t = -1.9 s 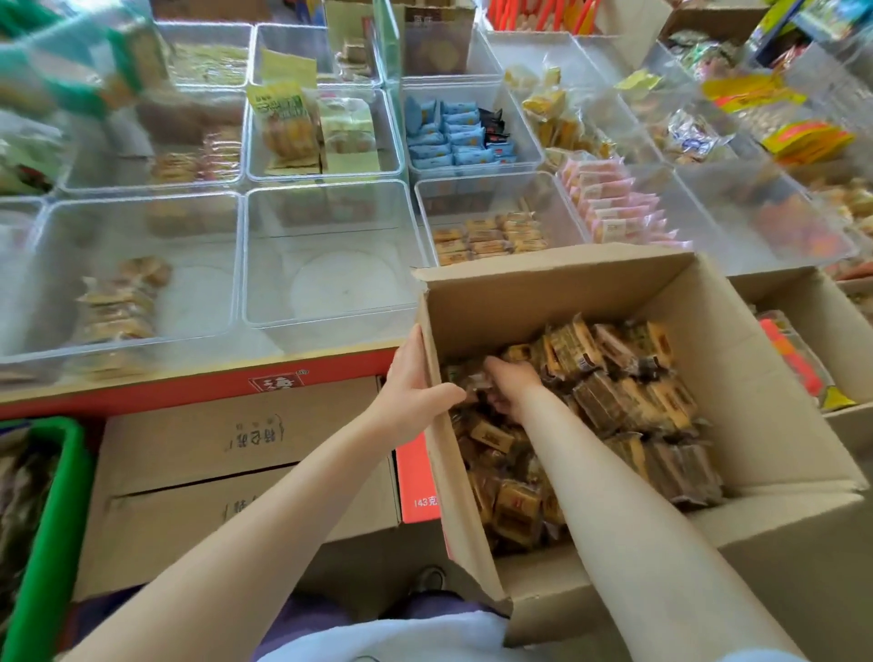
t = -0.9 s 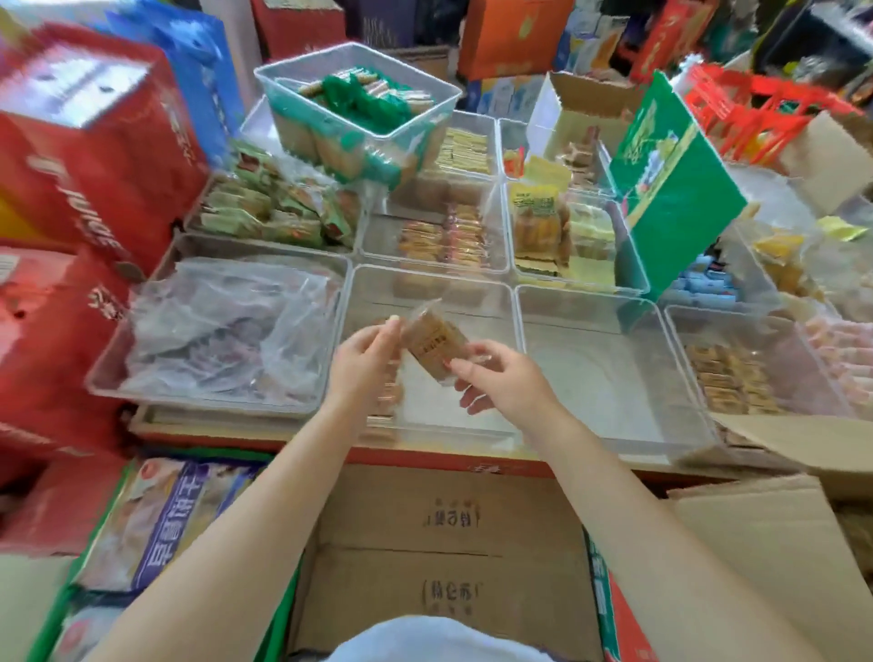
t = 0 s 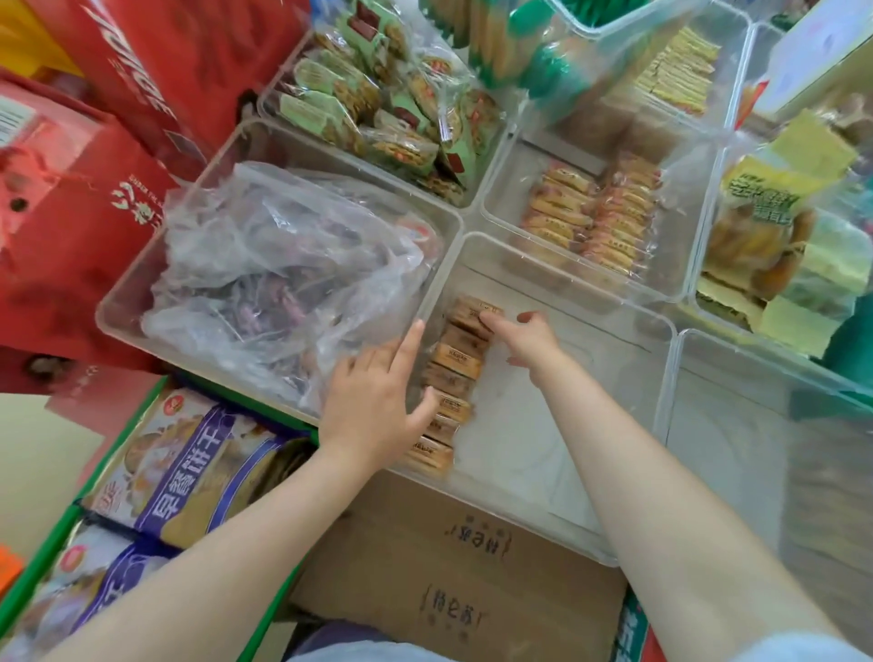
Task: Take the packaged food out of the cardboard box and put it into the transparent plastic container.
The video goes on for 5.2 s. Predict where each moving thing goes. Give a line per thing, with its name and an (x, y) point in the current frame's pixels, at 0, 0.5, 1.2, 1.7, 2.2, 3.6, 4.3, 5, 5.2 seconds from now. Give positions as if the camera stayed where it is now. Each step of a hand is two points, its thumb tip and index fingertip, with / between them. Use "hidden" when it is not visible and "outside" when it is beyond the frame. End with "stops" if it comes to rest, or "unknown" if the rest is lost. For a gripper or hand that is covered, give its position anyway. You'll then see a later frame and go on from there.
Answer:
brown wrapped snack cake: hidden hidden hidden hidden hidden hidden (717, 637) (479, 452) (477, 456)
left hand: (431, 387)/(411, 318) (429, 384)/(410, 317) (426, 385)/(411, 317) (428, 409)/(416, 353) outside outside outside/(679, 612) (437, 504)/(436, 438) (439, 500)/(434, 429)
right hand: (482, 311)/(516, 317) (468, 327)/(493, 305) (459, 329)/(482, 328) (552, 464)/(526, 468) outside outside outside (488, 468)/(494, 458) (487, 467)/(494, 459)

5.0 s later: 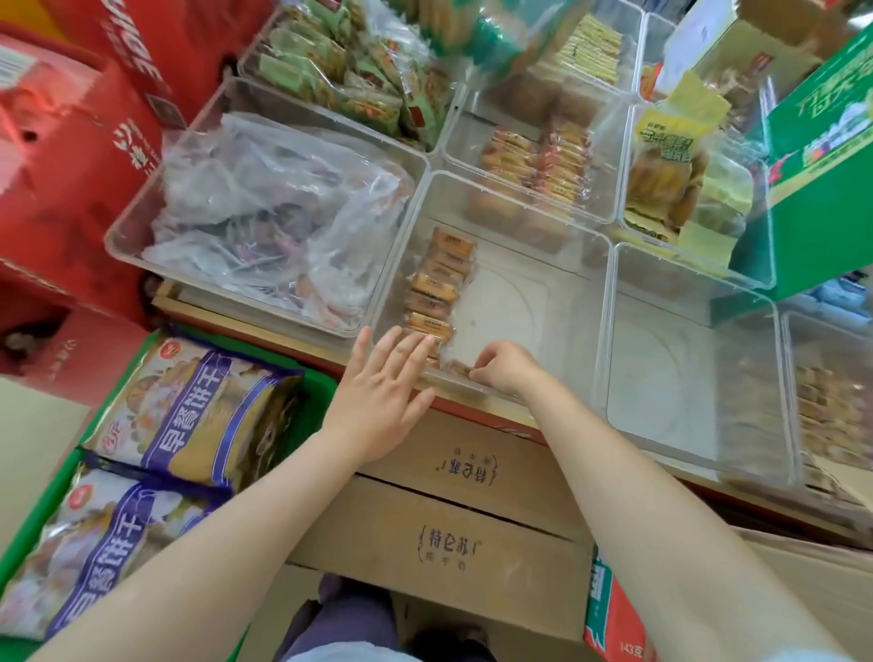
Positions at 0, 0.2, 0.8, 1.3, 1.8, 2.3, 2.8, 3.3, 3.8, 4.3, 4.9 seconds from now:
brown wrapped snack cake: hidden hidden hidden outside outside (638, 428) (473, 369) (475, 356) (472, 362) (468, 359) (474, 353)
left hand: (432, 384)/(425, 337) (434, 379)/(423, 327) outside outside outside (546, 340)/(512, 329) (450, 325)/(431, 304) (452, 326)/(431, 308) (451, 326)/(426, 312) (441, 326)/(418, 317) outside
right hand: (471, 373)/(475, 367) (470, 368)/(475, 367) outside outside outside (656, 419)/(641, 422) (482, 380)/(483, 360) (473, 375)/(489, 345) (481, 362)/(480, 353) (484, 365)/(480, 351) outside

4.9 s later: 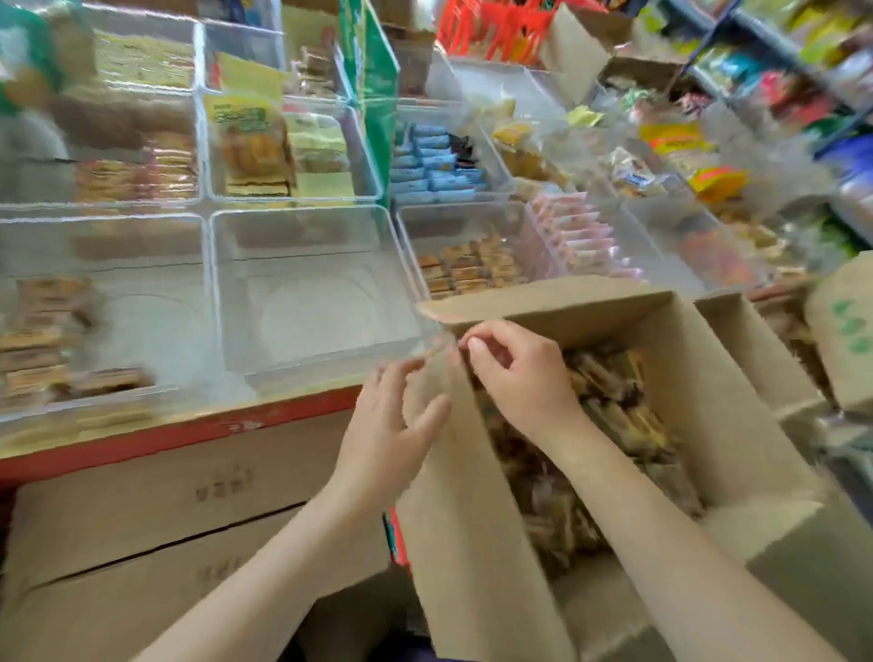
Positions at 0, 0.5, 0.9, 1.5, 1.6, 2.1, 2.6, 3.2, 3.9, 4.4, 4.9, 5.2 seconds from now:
brown wrapped snack cake: hidden hidden (564, 416) (260, 337) (189, 322) (125, 343) (112, 371) (123, 360) stops
green-label wrapped snack cake: hidden hidden hidden hidden hidden hidden hidden hidden (490, 406) (486, 408) (363, 349) (180, 348)
left hand: (451, 393)/(429, 355) (498, 412)/(491, 343) (553, 434)/(550, 350) (230, 328)/(239, 334) (118, 331)/(113, 322) (2, 403)/(19, 388) (4, 404)/(21, 394) (399, 410)/(396, 382) (510, 448)/(465, 377) (526, 444)/(457, 377) (362, 357)/(352, 332) (69, 342)/(64, 327)
right hand: (477, 342)/(464, 345) (593, 424)/(594, 389) (576, 392)/(574, 393) (256, 329)/(261, 320) (185, 323)/(192, 309) (119, 348)/(126, 328) (107, 373)/(107, 347) (454, 328)/(446, 337) (507, 420)/(506, 400) (489, 418)/(497, 409) (374, 354)/(370, 328) (169, 358)/(177, 333)

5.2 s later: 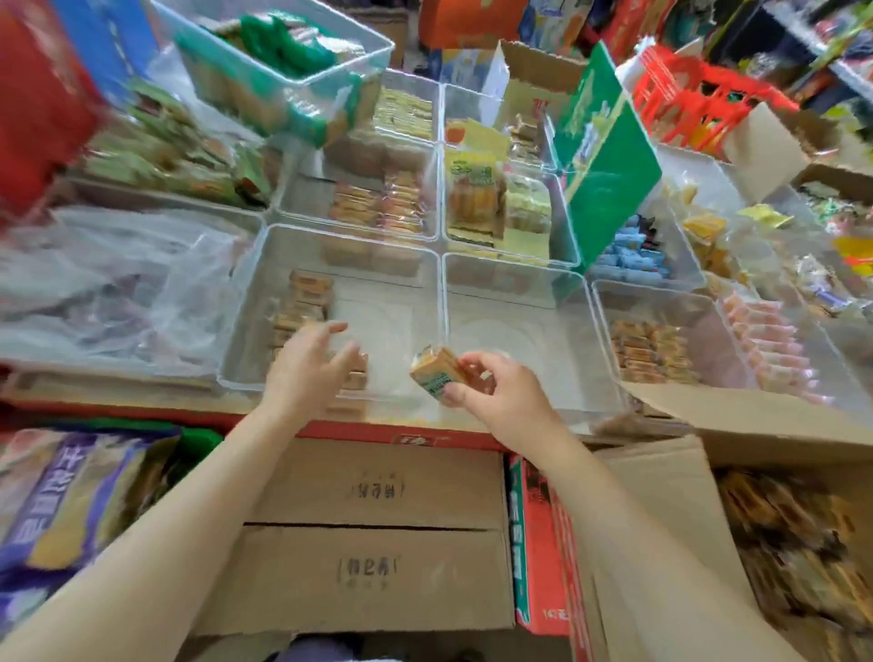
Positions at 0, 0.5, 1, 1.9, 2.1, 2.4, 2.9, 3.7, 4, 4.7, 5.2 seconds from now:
green-label wrapped snack cake: (441, 374) (350, 325) (335, 349) (344, 341) stops
green-label wrapped snack cake: hidden hidden hidden hidden hidden (628, 501) (681, 504) (516, 366) (398, 328) (337, 334) (347, 328)
left hand: (360, 347)/(348, 331) (282, 355)/(277, 326) (279, 353)/(276, 328) (705, 503)/(673, 447) (732, 508)/(664, 432) (715, 497)/(674, 440) (733, 505)/(685, 447) (508, 367)/(511, 356) (306, 346)/(296, 324) (290, 353)/(288, 339) (415, 373)/(414, 365)
right hand: (446, 384)/(448, 363) (355, 327)/(354, 317) (324, 360)/(332, 346) (756, 465)/(734, 460) (736, 493)/(723, 494) (657, 543)/(652, 528) (704, 496)/(695, 515) (539, 361)/(532, 356) (395, 331)/(405, 318) (353, 341)/(346, 318) (500, 336)/(485, 341)

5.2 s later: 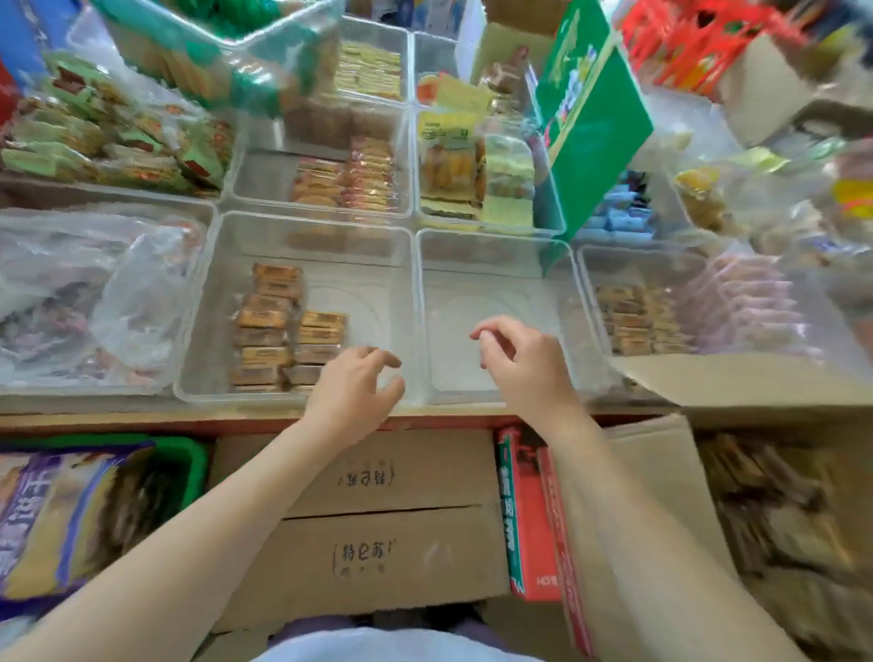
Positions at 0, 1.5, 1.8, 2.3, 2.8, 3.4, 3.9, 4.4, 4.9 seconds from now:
green-label wrapped snack cake: hidden (778, 471) (743, 437) (411, 352) (368, 385) (371, 389) (363, 391) (376, 379) (376, 379)
left hand: (403, 374)/(403, 363) (849, 553)/(774, 423) (745, 503)/(698, 381) (349, 396)/(311, 335) (301, 383)/(293, 370) (298, 382)/(292, 365) (300, 383)/(293, 372) (337, 382)/(329, 373) (749, 525)/(674, 433)
right hand: (492, 334)/(476, 339) (808, 473)/(749, 466) (750, 480)/(723, 415) (421, 360)/(424, 348) (373, 390)/(380, 379) (392, 369)/(392, 373) (354, 392)/(369, 380) (467, 351)/(466, 358) (719, 471)/(718, 478)

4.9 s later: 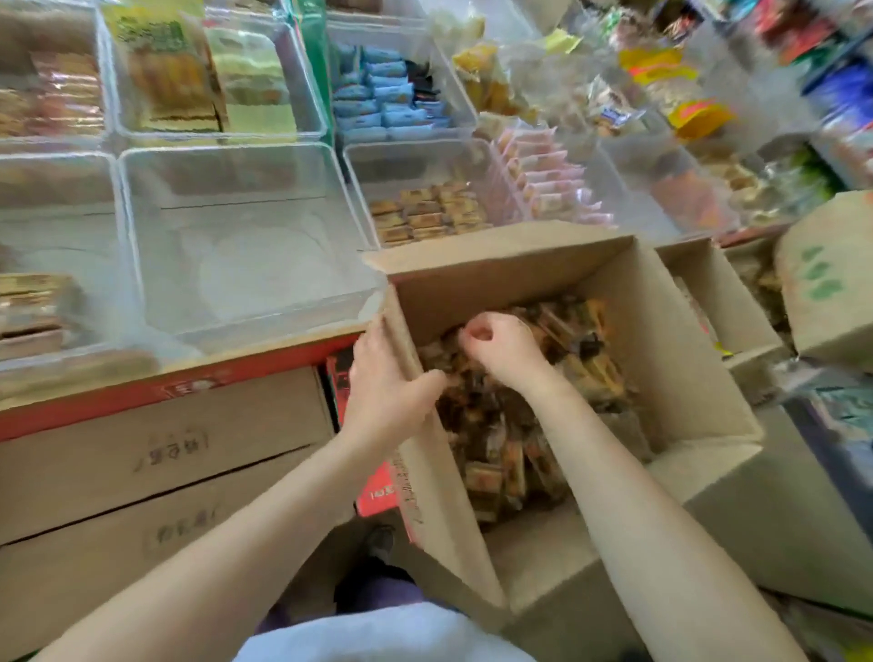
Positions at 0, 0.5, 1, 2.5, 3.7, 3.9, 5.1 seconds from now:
golden wrapped snack cake: hidden hidden hidden (52, 336) (103, 332) stops
left hand: (444, 370)/(391, 305) (433, 375)/(397, 311) (430, 373)/(393, 307) outside (454, 354)/(392, 289) (439, 359)/(385, 289) (307, 271)/(334, 301)
right hand: (461, 332)/(460, 339) (450, 378)/(454, 366) (448, 387)/(433, 375) (81, 309)/(81, 321) (476, 279)/(472, 296) (482, 321)/(476, 319) (360, 334)/(361, 299)

